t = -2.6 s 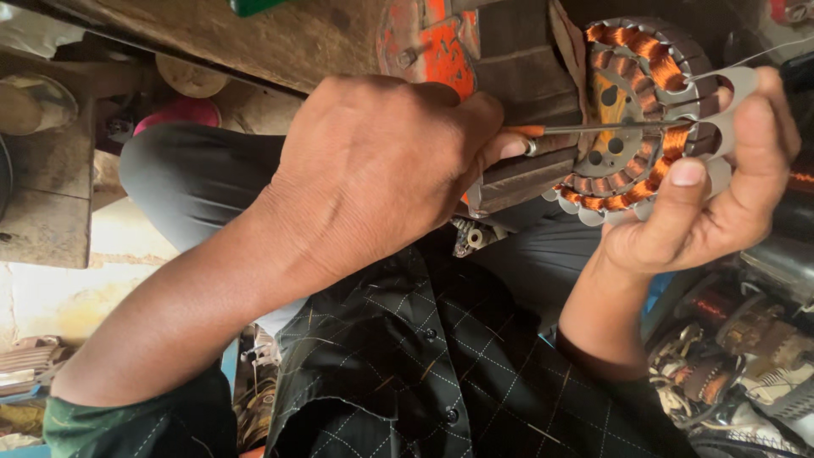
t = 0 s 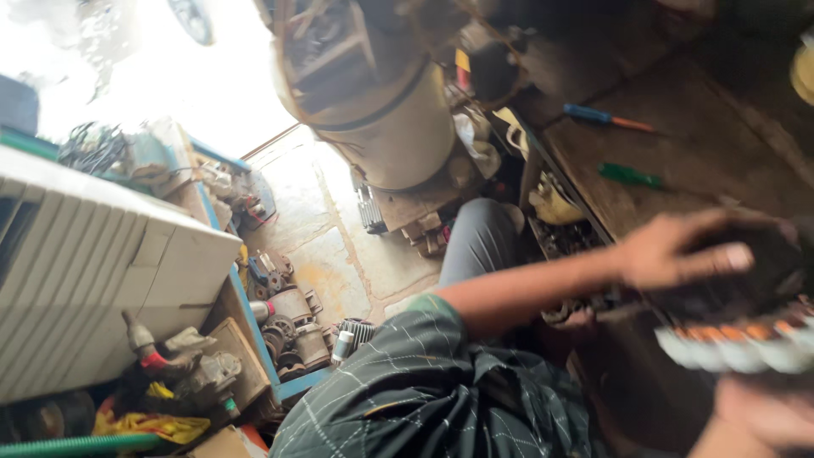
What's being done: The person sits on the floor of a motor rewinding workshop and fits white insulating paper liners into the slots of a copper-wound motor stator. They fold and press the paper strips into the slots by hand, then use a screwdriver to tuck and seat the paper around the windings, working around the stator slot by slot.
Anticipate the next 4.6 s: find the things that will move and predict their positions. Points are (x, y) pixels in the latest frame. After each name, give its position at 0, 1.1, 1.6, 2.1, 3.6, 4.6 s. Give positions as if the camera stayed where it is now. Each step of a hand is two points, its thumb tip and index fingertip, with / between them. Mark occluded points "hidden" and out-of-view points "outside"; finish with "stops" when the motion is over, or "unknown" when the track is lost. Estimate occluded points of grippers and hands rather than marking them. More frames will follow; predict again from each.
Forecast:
white insulating paper strip: hidden outside (781, 262) (695, 387) (686, 373) (707, 379)
green-handled screwdriver: (649, 181) (649, 181) (649, 181) (649, 181) outside outside
left hand: (763, 256)/(777, 215) (812, 367)/(774, 355) (793, 347)/(785, 338) (664, 166)/(688, 139) (783, 371)/(747, 332) (781, 371)/(726, 344)

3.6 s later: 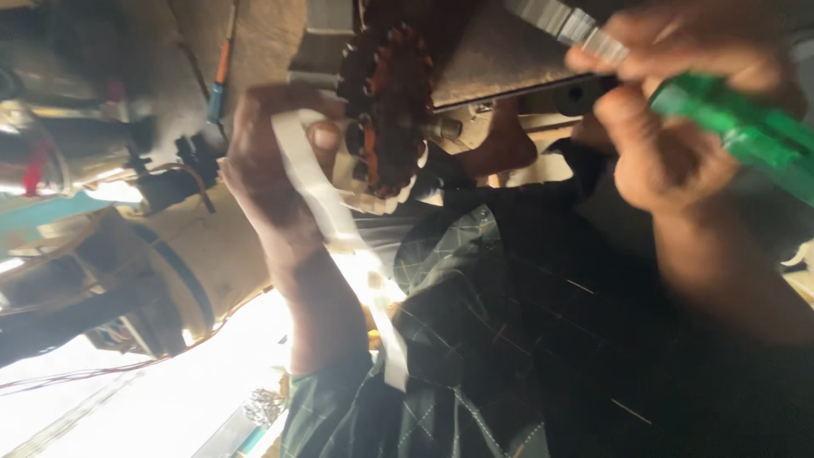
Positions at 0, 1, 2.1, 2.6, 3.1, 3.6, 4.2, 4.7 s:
white insulating paper strip: (333, 223) (317, 229) (312, 227) (312, 229) (320, 223) (305, 204) (304, 197) (471, 118)
green-handled screwdriver: (700, 102) (565, 200) (540, 199) (514, 212) (532, 210) (534, 192) (538, 195) (482, 213)
left hand: (332, 126)/(320, 111) (311, 150)/(329, 144) (305, 149)/(329, 153) (305, 155)/(327, 151) (316, 162)/(331, 144) (400, 156)/(340, 130) (396, 156)/(348, 125) (469, 132)/(323, 81)
right hand: (616, 89)/(640, 50) (453, 153)/(474, 134) (426, 156)/(455, 150) (447, 149)/(414, 148) (467, 142)/(436, 145) (413, 136)/(457, 135) (424, 141)/(464, 144) (656, 174)/(690, 174)

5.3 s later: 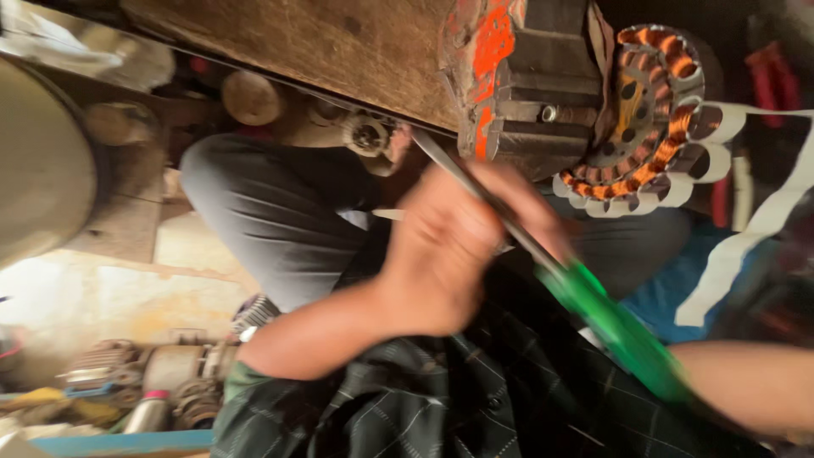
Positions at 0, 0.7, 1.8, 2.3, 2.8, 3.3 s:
white insulating paper strip: (782, 197) (795, 207) (798, 177) (797, 169) (812, 163) (806, 161)
green-handled screwdriver: (572, 286) (453, 63) (447, 141) (466, 190) (468, 182) (477, 139)
left hand: (481, 222)/(530, 226) (589, 90)/(594, 73) (595, 136)/(577, 132) (605, 117)/(599, 96) (611, 116)/(592, 115) (672, 151)/(587, 136)
right hand: (771, 270)/(767, 269) outside (784, 137)/(775, 126) (791, 151)/(808, 110) (779, 195)/outside (791, 146)/outside

